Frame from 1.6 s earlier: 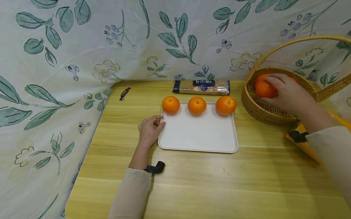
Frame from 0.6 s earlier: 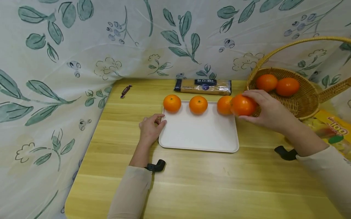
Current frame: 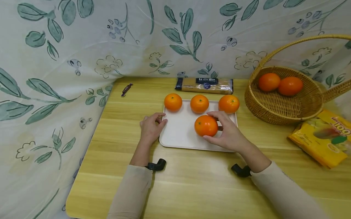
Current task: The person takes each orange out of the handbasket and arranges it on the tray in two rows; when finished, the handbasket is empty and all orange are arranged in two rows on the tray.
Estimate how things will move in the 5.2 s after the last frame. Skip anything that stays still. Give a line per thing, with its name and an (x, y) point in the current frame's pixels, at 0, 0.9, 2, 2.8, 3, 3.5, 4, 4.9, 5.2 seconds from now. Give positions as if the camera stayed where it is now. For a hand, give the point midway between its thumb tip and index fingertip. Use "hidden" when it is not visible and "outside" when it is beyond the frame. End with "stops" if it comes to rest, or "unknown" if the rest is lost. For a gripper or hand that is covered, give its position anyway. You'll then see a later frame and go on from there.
orange: (206, 127) (177, 124) (170, 135) stops
right hand: (208, 126) (180, 123) (172, 135) (171, 136) (172, 136) (172, 135) (183, 127) (256, 108) (265, 99)

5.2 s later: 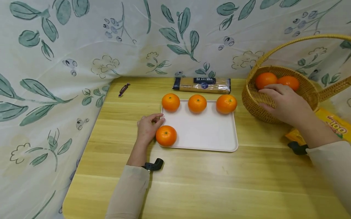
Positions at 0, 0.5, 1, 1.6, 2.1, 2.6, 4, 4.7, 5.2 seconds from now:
orange: (266, 82) (266, 82) (265, 81) (264, 81) (265, 81) (265, 81) (274, 85) (262, 102) (231, 129)
right hand: (262, 99) (271, 87) (267, 79) (266, 78) (267, 79) (268, 79) (278, 81) (263, 101) (231, 127)

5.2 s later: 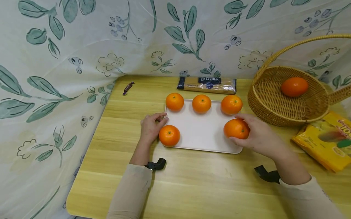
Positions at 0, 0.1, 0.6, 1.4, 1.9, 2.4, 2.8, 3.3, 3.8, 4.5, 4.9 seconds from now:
orange: (236, 130) (229, 134) (206, 133) (200, 138) stops
right hand: (236, 128) (228, 132) (204, 131) (198, 135) (196, 136) (196, 135) (199, 133) (246, 105) (292, 79) (297, 80) (296, 81)

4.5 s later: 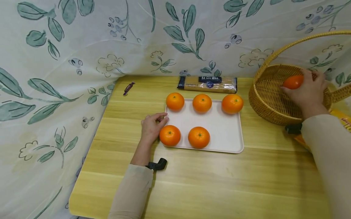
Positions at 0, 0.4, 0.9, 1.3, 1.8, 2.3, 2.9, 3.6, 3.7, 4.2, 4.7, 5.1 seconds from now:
orange: (295, 83) (295, 83) (294, 83) (294, 83) (295, 82) (294, 83) (296, 79) (288, 89) (286, 93) (251, 120) (228, 129) (232, 136)
right hand: (299, 78) (298, 79) (298, 80) (298, 80) (298, 80) (298, 80) (300, 76) (293, 85) (289, 90) (254, 120) (233, 127) (236, 134)

